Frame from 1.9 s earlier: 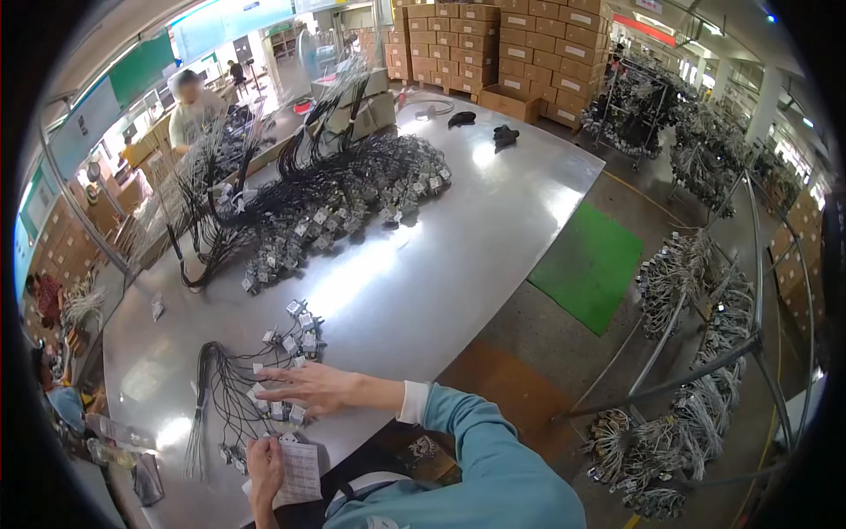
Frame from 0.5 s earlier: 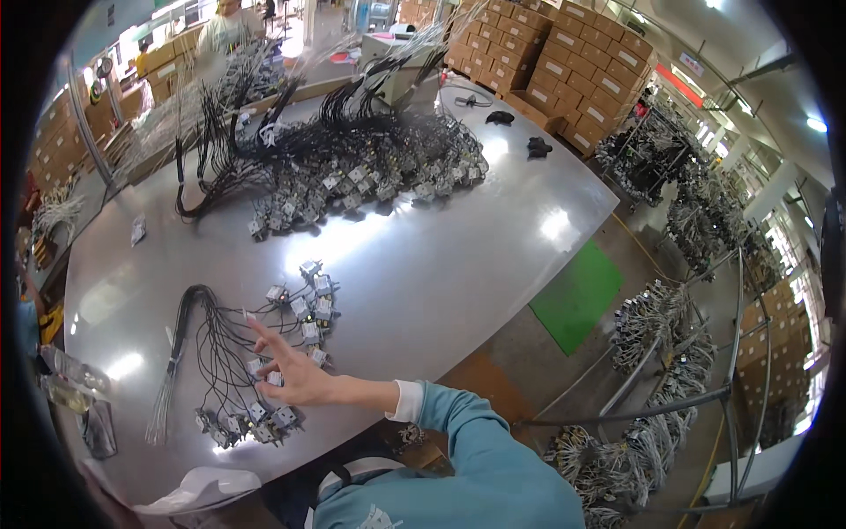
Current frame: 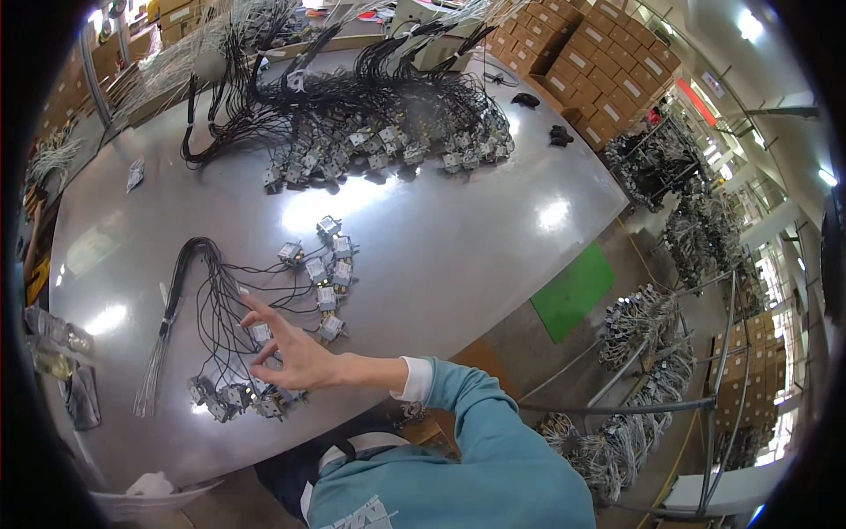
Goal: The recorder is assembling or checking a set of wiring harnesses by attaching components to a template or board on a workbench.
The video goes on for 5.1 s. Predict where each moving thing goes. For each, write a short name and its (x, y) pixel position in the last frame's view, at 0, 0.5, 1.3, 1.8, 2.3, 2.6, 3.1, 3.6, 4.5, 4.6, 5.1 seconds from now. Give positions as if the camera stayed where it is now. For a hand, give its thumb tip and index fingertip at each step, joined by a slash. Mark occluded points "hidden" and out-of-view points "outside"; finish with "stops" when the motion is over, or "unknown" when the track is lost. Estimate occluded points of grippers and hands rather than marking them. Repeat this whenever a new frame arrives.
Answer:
white sheet of printed labels: (168, 466) (148, 474) (261, 468) (305, 459) (324, 444) (318, 446) (289, 470) (288, 462) (287, 452) stops
right hand: (258, 370)/(247, 290) (253, 391)/(229, 308) (263, 419)/(223, 409) (307, 401)/(264, 402) (320, 394)/(279, 366) (314, 397)/(290, 358) (325, 352)/(325, 278) (327, 328)/(334, 260) (310, 325)/(283, 267) (312, 326)/(281, 271) (312, 331)/(278, 281)

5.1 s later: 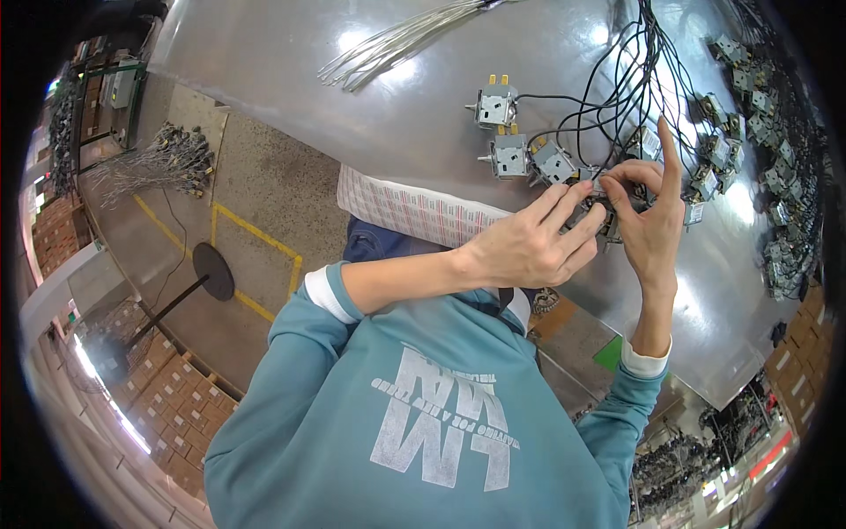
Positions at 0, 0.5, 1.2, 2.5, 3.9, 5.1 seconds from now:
white sheet of printed labels: (416, 212) (418, 213) (433, 222) (444, 226) (429, 224) (487, 239)
left hand: (581, 246)/(574, 230) (578, 249)/(577, 230) (582, 264)/(597, 242) (597, 255)/(610, 230) (556, 280)/(565, 256) (543, 202)/(506, 189)
right hand: (609, 181)/(659, 118) (635, 187)/(695, 167) (644, 232)/(648, 230) (659, 236)/(671, 232) (608, 231)/(613, 211) (538, 241)/(549, 230)

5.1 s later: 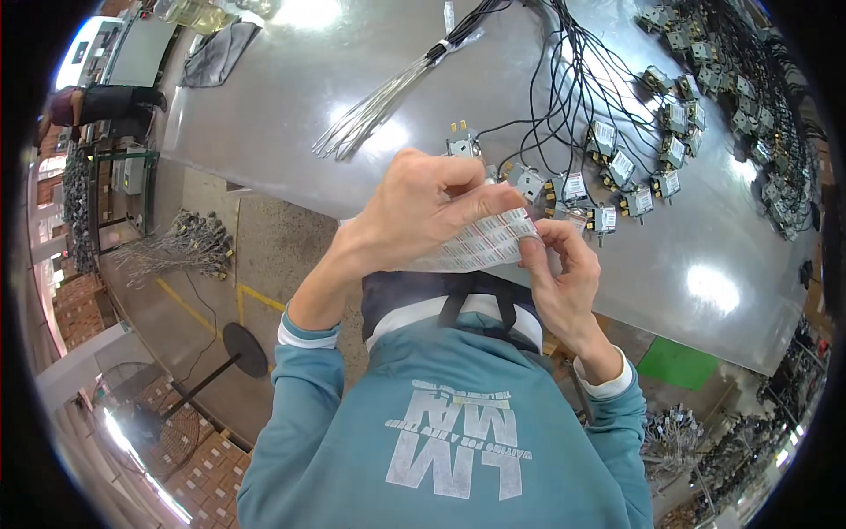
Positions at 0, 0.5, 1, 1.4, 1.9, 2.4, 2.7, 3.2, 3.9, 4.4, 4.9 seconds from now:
white sheet of printed labels: (469, 246) (472, 225) (478, 221) (492, 224) (499, 232) (399, 249) (412, 252) (417, 248) (410, 249) (400, 250) (409, 249)
left hand: (501, 198)/(472, 199) (482, 201)/(478, 179) (483, 194)/(477, 180) (497, 193)/(488, 187) (502, 194)/(491, 196) (531, 247)/(516, 231) (522, 245)/(515, 226) (530, 237)/(526, 211) (528, 246)/(514, 226) (500, 235)/(487, 227) (511, 244)/(503, 229)
right hand: (518, 240)/(526, 229) (514, 217)/(521, 197) (524, 210)/(531, 197) (528, 200)/(568, 144) (532, 193)/(606, 130) (566, 190)/(635, 129) (557, 184)/(617, 122) (556, 181)/(583, 126) (544, 187)/(622, 126) (527, 185)/(605, 144) (533, 185)/(608, 147)

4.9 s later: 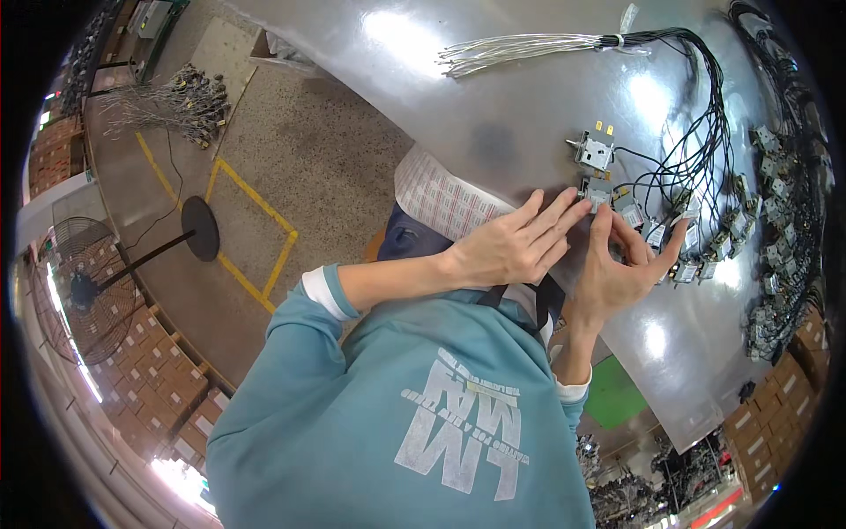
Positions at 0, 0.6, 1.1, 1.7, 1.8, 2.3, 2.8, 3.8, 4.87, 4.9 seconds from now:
bundle of black wires with metal switches: (698, 145) (698, 145) (698, 145) (699, 169) (695, 169) (692, 185) (695, 179) stops
left hand: (553, 247)/(551, 228) (557, 242)/(563, 217) (569, 243)/(583, 216) (560, 287)/(569, 271) (559, 267)/(562, 251) (568, 252)/(571, 243) (568, 246)/(568, 240) (571, 246)/(573, 238) (573, 242)/(578, 232) (573, 242)/(580, 231)
right hand: (605, 209)/(678, 216) (600, 207)/(674, 212) (639, 210)/(692, 206) (602, 199)/(670, 165) (596, 209)/(649, 169) (609, 264)/(647, 246) (608, 247)/(613, 247) (615, 242)/(616, 251) (628, 244)/(632, 270) (634, 248)/(637, 273)

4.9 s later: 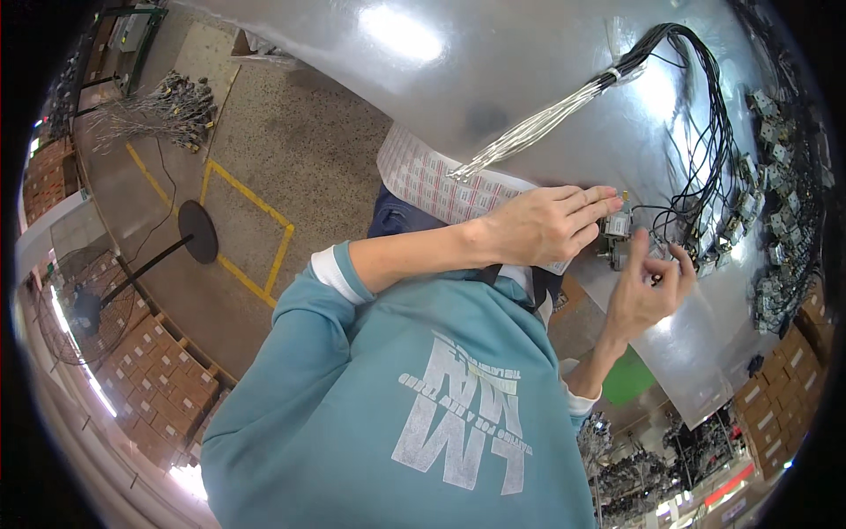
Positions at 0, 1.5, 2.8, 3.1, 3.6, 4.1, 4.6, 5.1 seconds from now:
white sheet of printed labels: (443, 188) (449, 209) (468, 109) (461, 114) (462, 119) (469, 112) (465, 101) (410, 105)
bundle of black wires with metal switches: (706, 161) (624, 49) hidden hidden hidden hidden hidden hidden
bundle of black wires with metal switches: hidden hidden hidden hidden (745, 34) (747, 52) hidden (801, 183)
left hand: (576, 231)/(583, 219) (485, 213)/(481, 211) (528, 48)/(509, 50) (509, 50)/(490, 55) (504, 56)/(485, 63) (520, 52)/(501, 57) (530, 40)/(510, 46) (415, 62)/(403, 73)

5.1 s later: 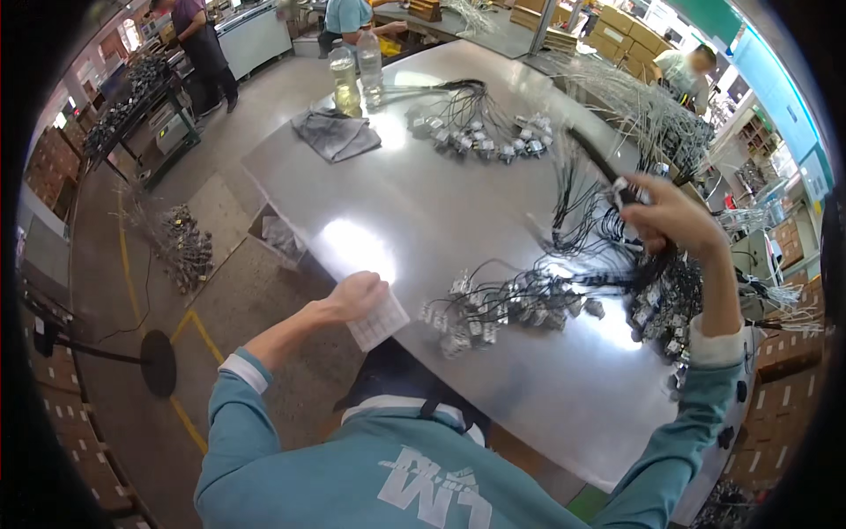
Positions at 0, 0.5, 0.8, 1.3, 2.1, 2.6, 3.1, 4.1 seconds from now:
white sheet of printed labels: (378, 319) (369, 326) (383, 325) (377, 320) (354, 308) (391, 299) (441, 284) (441, 297)
bundle of black wires with metal switches: (601, 278) (628, 290) (612, 307) (597, 364) (541, 307) (542, 287) (565, 290) (558, 310)
left hand: (385, 289)/(375, 295) (375, 289)/(365, 296) (390, 291)/(379, 297) (385, 287)/(373, 291) (363, 275)/(343, 281) (404, 258)/(387, 263) (505, 234)/(509, 245) (516, 260)/(503, 255)
right hand: (631, 208)/(620, 175) (700, 204)/(734, 140) (680, 213)/(731, 167) (620, 280)/(696, 208) (599, 286)/(625, 265) (598, 275)/(622, 246) (456, 319)/(494, 265) (578, 426)/(582, 383)

